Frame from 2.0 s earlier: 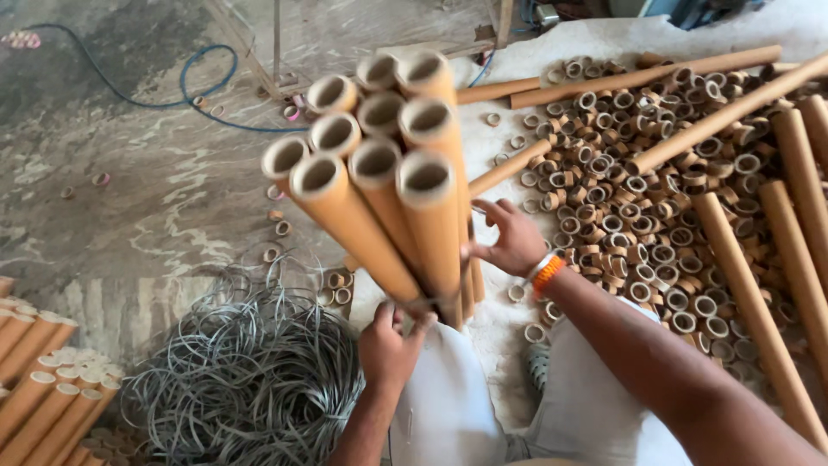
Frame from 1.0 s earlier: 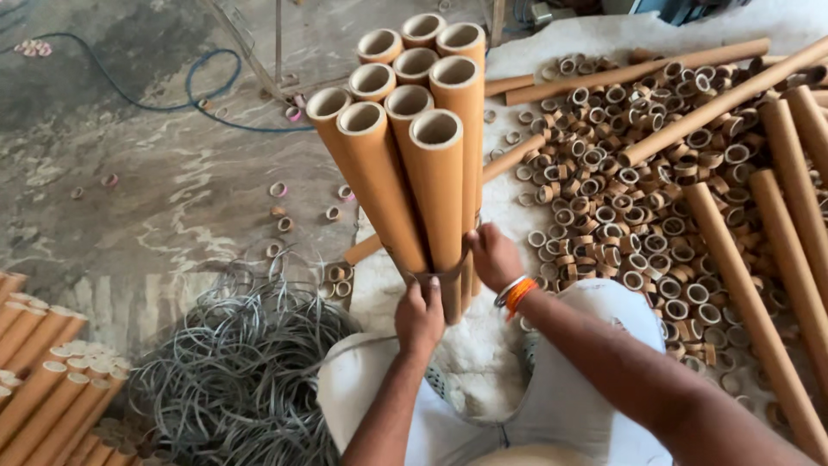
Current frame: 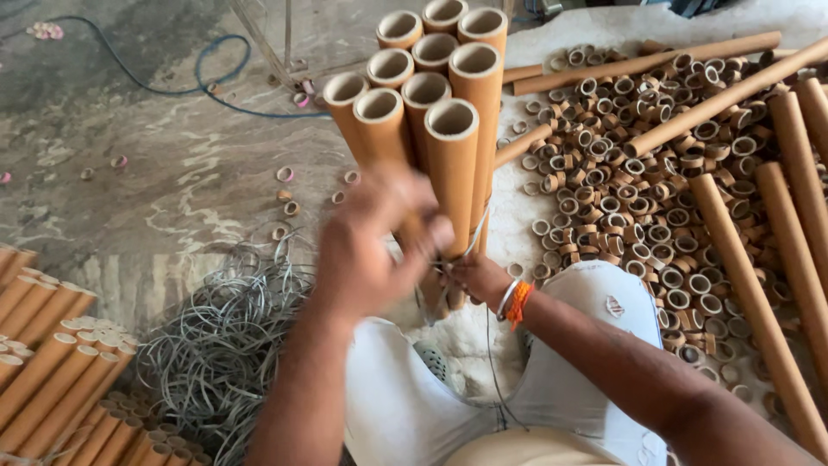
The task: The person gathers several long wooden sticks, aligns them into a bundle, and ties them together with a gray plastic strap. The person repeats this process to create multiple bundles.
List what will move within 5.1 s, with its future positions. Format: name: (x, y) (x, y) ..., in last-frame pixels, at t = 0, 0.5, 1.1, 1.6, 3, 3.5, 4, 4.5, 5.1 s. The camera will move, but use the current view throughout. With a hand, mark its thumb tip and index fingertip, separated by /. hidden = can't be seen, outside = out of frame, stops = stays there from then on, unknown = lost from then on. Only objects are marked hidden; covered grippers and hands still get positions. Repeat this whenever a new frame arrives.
bundle of brown cardboard tubes: (433, 162) (405, 183) (414, 182) (409, 185) (416, 171) (408, 170) (401, 162) (375, 175) (385, 182)
gray plastic strap: (459, 255) (454, 254) (452, 265) (435, 270) (446, 255) (445, 255) (443, 245) (436, 252) (447, 255)
left hand: (452, 243)/(428, 213) (389, 137)/(407, 67) (438, 285)/(423, 282) (404, 275)/(404, 285) (419, 272)/(415, 289) (412, 260)/(423, 265) (416, 258)/(432, 255) (473, 279)/(474, 291) (450, 296)/(445, 298)
right hand: (449, 269)/(443, 280) (441, 269)/(447, 285) (450, 265)/(453, 278) (452, 274)/(463, 270) (464, 245)/(472, 243) (461, 250)/(461, 243) (460, 238)/(459, 234) (443, 236)/(447, 236) (476, 237)/(473, 225)

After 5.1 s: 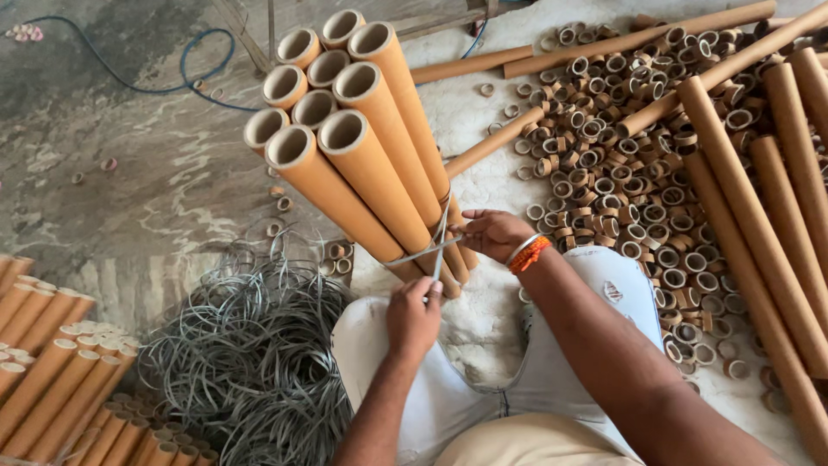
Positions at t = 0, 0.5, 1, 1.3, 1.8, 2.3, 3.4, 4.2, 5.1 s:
bundle of brown cardboard tubes: (373, 175) (379, 181) (372, 178) (372, 174) (376, 158) (399, 147) (414, 144) (413, 148) (415, 154)
left hand: (440, 286)/(436, 287) (411, 281)/(406, 280) (404, 278)/(407, 282) (414, 283)/(419, 288) (351, 241)/(359, 250) (360, 234)/(357, 253) (390, 220)/(392, 229) (397, 228)/(405, 232) (401, 230)/(407, 237)
right hand: (466, 227)/(463, 215) (477, 220)/(466, 212) (482, 212)/(478, 210) (473, 214)/(470, 211) (489, 227)/(486, 220) (504, 218)/(501, 214) (522, 224)/(518, 220) (473, 209)/(472, 213) (470, 219)/(473, 218)

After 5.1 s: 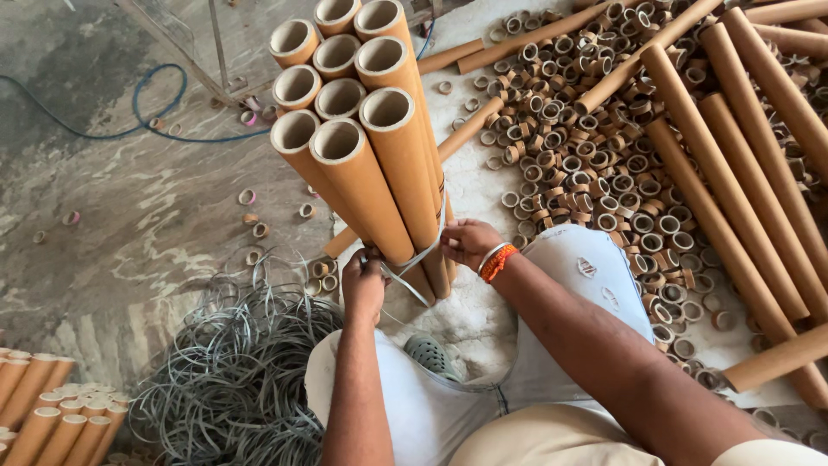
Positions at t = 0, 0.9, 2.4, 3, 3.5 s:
bundle of brown cardboard tubes: (378, 168) (373, 160) (360, 167) (362, 174) (362, 175)
right hand: (444, 226)/(447, 224) (414, 278)/(412, 298) (441, 207)/(441, 211) (437, 220)/(433, 215) (436, 218)/(435, 220)

